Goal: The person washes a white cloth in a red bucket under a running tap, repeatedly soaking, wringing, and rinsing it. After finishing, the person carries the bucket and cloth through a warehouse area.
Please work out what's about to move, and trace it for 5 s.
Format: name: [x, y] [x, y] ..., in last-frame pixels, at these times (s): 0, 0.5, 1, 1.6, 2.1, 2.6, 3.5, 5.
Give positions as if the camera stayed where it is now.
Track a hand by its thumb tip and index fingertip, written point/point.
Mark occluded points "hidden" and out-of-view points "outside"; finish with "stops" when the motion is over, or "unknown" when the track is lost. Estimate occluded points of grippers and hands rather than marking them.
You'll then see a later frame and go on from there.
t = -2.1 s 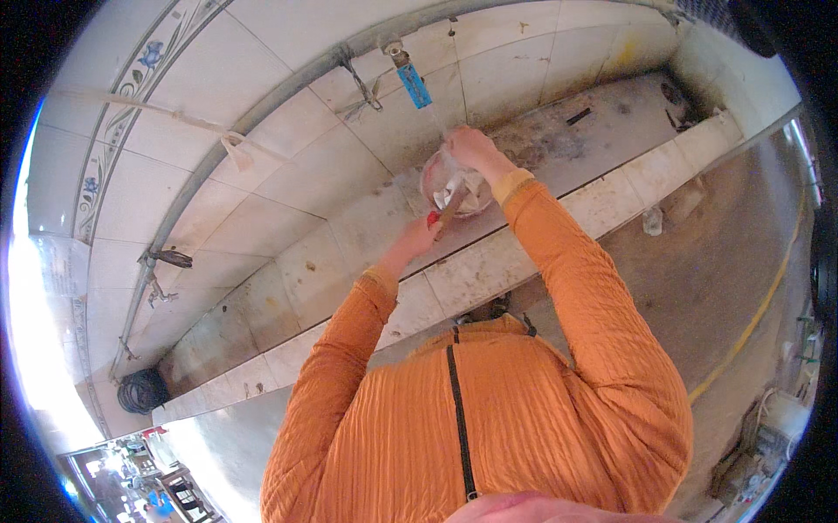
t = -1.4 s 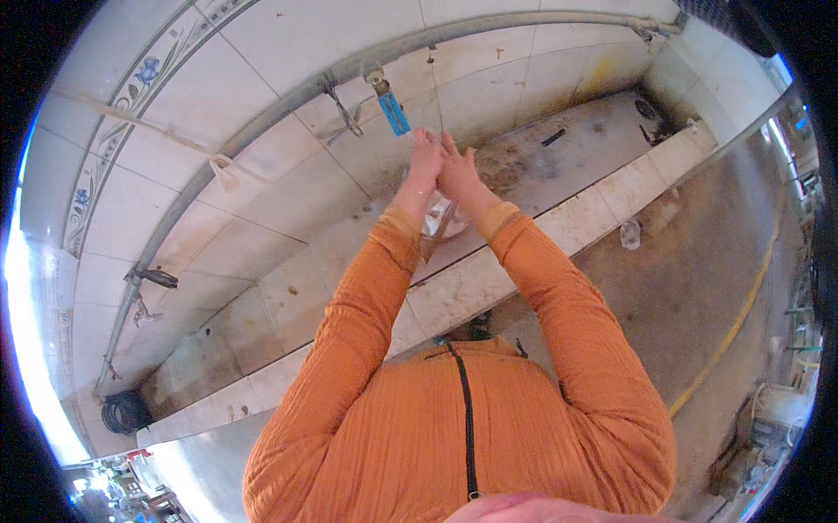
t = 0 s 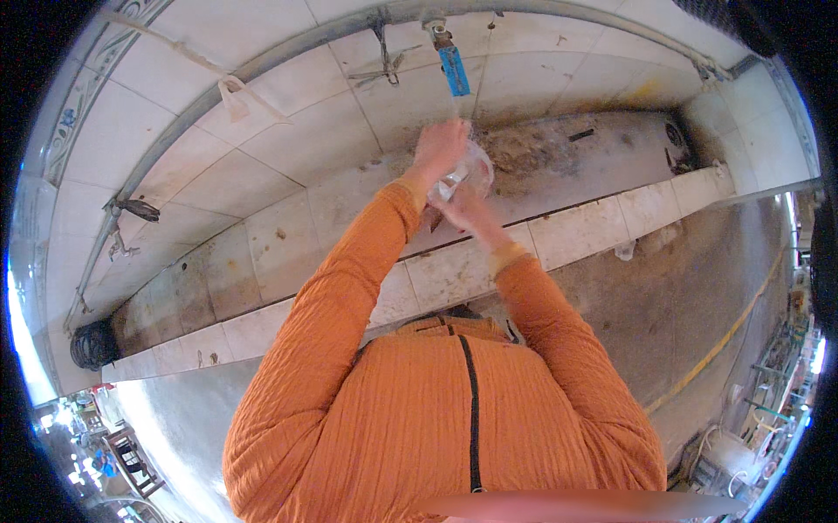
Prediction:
red plastic scoop bucket with handle: [461, 174] [431, 175] [424, 179] [413, 176] [433, 165] [450, 165] [450, 163] [430, 170]
white cloth: [457, 178] [431, 181] [429, 189] [435, 164] [460, 170] [462, 183] [475, 171] [437, 170]
flat wooden stick: [440, 212] [477, 169] [474, 194] [475, 171] [475, 158] [462, 190] hidden [483, 170]
left hand: [462, 129]/[451, 133] [418, 213]/[403, 212] [428, 206]/[418, 201] [425, 184]/[414, 180] [423, 182]/[412, 178] [412, 187]/[402, 179] [416, 200]/[408, 204] [423, 190]/[415, 186]
right hand: [447, 190]/[462, 170] [495, 173]/[495, 169] [479, 192]/[473, 189] [484, 177]/[485, 174] [478, 162]/[480, 158] [461, 192]/[455, 190] [487, 183]/[493, 175] [499, 178]/[499, 176]

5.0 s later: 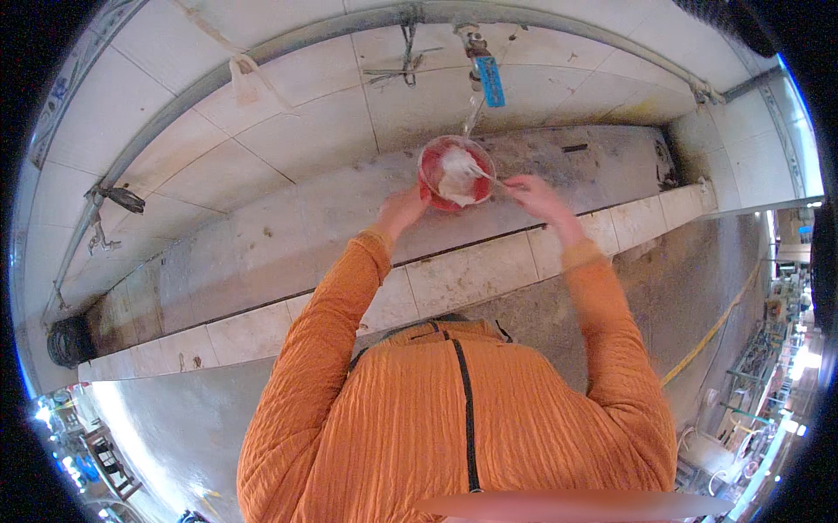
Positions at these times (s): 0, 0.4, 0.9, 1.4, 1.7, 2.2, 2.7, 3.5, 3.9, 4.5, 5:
red plastic scoop bucket with handle: [456, 174] [457, 164] [451, 174] [451, 179] [455, 179] [445, 183] [460, 187] [439, 174] [429, 175] [443, 178] [456, 168]
white cloth: [457, 175] [460, 171] [431, 141] [437, 137] [439, 141] [446, 144] [485, 167] [469, 153] [455, 158] [464, 155] [467, 155]
flat wooden stick: [495, 180] [501, 196] [457, 184] [465, 172] [475, 171] [427, 176] [482, 166] [459, 185] [452, 185] [493, 160] [476, 162]
left hand: [429, 194]/[421, 189] [431, 177]/[424, 174] [422, 169]/[418, 168] [415, 184]/[411, 183] [416, 186]/[413, 185] [412, 186]/[409, 187] [449, 187]/[444, 187] [415, 183]/[406, 172] [401, 184]/[397, 173] [413, 187]/[403, 177] [432, 174]/[418, 165]
right hand: [506, 190]/[505, 188] [519, 210]/[514, 205] [469, 181]/[469, 168] [473, 181]/[472, 169] [478, 184]/[477, 171] [456, 189]/[454, 176] [505, 185]/[504, 176] [471, 192]/[469, 187] [458, 190]/[458, 185] [502, 174]/[503, 166] [487, 172]/[483, 168]

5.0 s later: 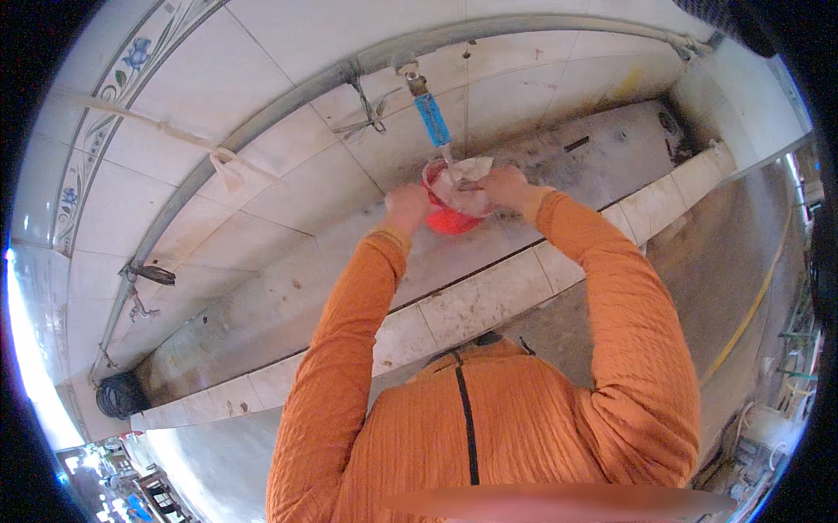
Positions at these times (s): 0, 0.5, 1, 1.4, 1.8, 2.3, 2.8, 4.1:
red plastic scoop bucket with handle: [454, 197] [446, 205] [450, 210] [450, 206] [456, 204] [452, 202] [440, 206] [447, 185]
white cloth: [463, 182] [454, 206] [444, 217] [450, 213] [437, 205] [439, 202] [455, 197] [456, 199]
flat wooden stick: [474, 186] [471, 205] [464, 198] [459, 193] [455, 193] [456, 198] [488, 191] [479, 222]
left hand: [432, 208]/[418, 202] [424, 236]/[412, 233] [433, 245]/[420, 242] [431, 240]/[422, 239] [435, 238]/[433, 239] [433, 240]/[434, 240] [417, 224]/[414, 224] [415, 198]/[411, 197]
right hand: [486, 194]/[482, 190] [483, 194]/[480, 189] [451, 195]/[455, 192] [475, 211]/[477, 201] [442, 196]/[456, 198] [449, 201]/[450, 203] [501, 198]/[491, 195] [490, 225]/[480, 223]

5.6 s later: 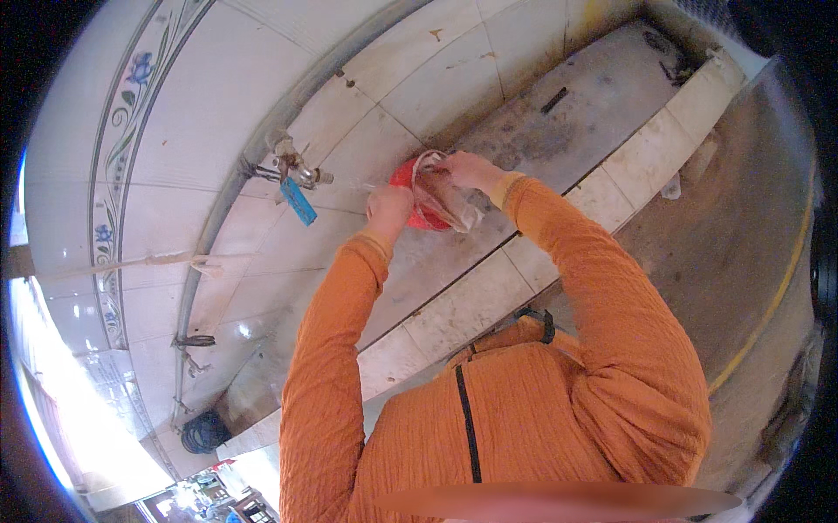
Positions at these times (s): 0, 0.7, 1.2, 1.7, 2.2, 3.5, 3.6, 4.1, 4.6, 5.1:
red plastic scoop bucket with handle: [424, 191] [420, 200] [422, 196] [415, 203] [409, 219] [423, 230] [428, 222] [419, 228] [420, 235] [406, 224]
white cloth: [446, 199] [439, 208] [437, 194] [427, 212] [421, 212] [392, 194] [392, 186] [397, 217] [408, 202] [415, 178]
flat wooden stick: [439, 170] [447, 215] [445, 220] [443, 224] [473, 181] [488, 194] stops
left hand: [401, 203]/[398, 204] [398, 213]/[396, 215] [398, 212]/[395, 213] [391, 229]/[390, 232] [409, 258]/[404, 262] [398, 263]/[404, 272] [403, 257]/[411, 267] [415, 274]/[404, 269] [407, 282]/[403, 278] [395, 288]/[391, 277]
right hand: [446, 183]/[438, 177] [446, 221]/[443, 216] [440, 214]/[440, 211] [439, 217]/[442, 214] [458, 187]/[455, 179] [406, 180]/[405, 165] [408, 156]/[410, 142] [403, 247]/[389, 225] [397, 204]/[406, 191] [401, 196]/[402, 197]

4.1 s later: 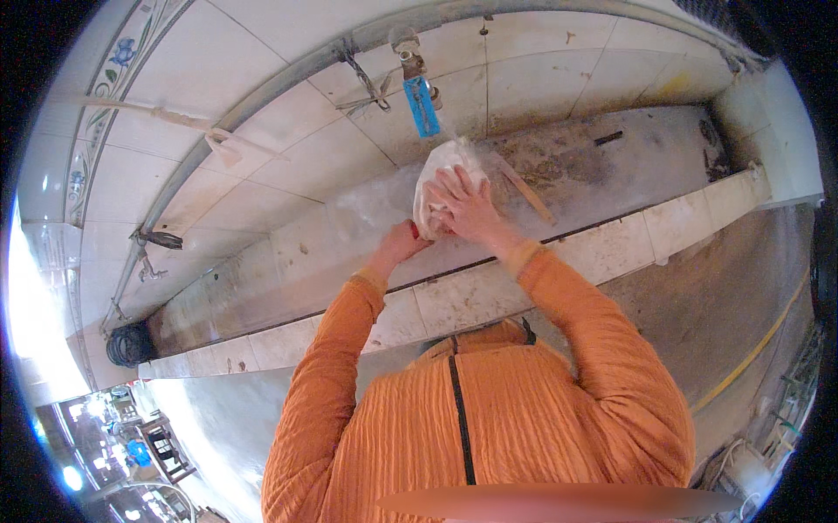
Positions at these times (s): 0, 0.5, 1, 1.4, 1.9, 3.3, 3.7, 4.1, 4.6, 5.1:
red plastic scoop bucket with handle: [449, 196] [440, 204] [436, 188] [442, 165] [453, 189] [449, 183] [449, 183] [449, 183] [463, 188] [461, 184]
white cloth: [446, 177] [454, 167] [470, 148] [454, 218] [505, 152] [471, 186] [453, 183] [450, 191] [465, 197] [472, 187]
flat wooden stick: [525, 191] [525, 191] [525, 191] [525, 191] [525, 191] [515, 176] [482, 164] [488, 177] [499, 192] [494, 182]
left hand: [429, 239]/[417, 231] [412, 245]/[407, 239] [402, 247]/[401, 235] [414, 221]/[408, 212] [409, 223]/[400, 208] [471, 149]/[473, 155] [500, 163]/[500, 170] [412, 194]/[397, 178] [440, 212]/[429, 208] [443, 209]/[438, 203]
right hand: [440, 209]/[435, 181] [443, 164]/[454, 155] [451, 158]/[447, 160] [450, 181]/[442, 181] [510, 125]/[498, 126] [519, 191]/[525, 188] [483, 184]/[481, 177] [502, 186]/[503, 178] [504, 199]/[511, 196] [502, 187]/[504, 182]

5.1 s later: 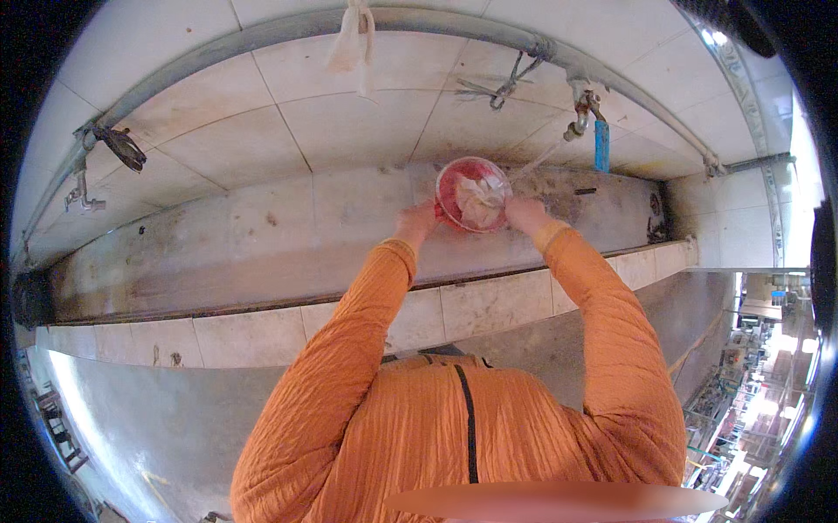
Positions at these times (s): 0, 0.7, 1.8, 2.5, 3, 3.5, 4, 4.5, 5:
red plastic scoop bucket with handle: [473, 195] [468, 190] [471, 186] [488, 199] [499, 201] [503, 203] [490, 200] stops
white cloth: [479, 200] [451, 190] [459, 184] [491, 213] [493, 208] [493, 204] [502, 187] [501, 194] [489, 201]
flat wooden stick: [498, 201] [475, 223] [489, 212] [526, 234] [528, 233] [533, 230] [537, 214] [545, 217] [537, 235]
left hand: [443, 213]/[435, 205] [438, 215]/[425, 210] [431, 212]/[421, 210] [441, 191]/[437, 189] [458, 188]/[451, 188] [460, 200]/[445, 191] [448, 206]/[436, 191] [449, 201]/[437, 187] [444, 194]/[434, 185]
right hand: [509, 209]/[507, 205] [454, 206]/[458, 213] [466, 200]/[457, 199] [510, 236]/[501, 228] [507, 234]/[501, 226] [507, 233]/[505, 226] [492, 206]/[481, 202] [505, 215]/[499, 200] [501, 215]/[504, 224]

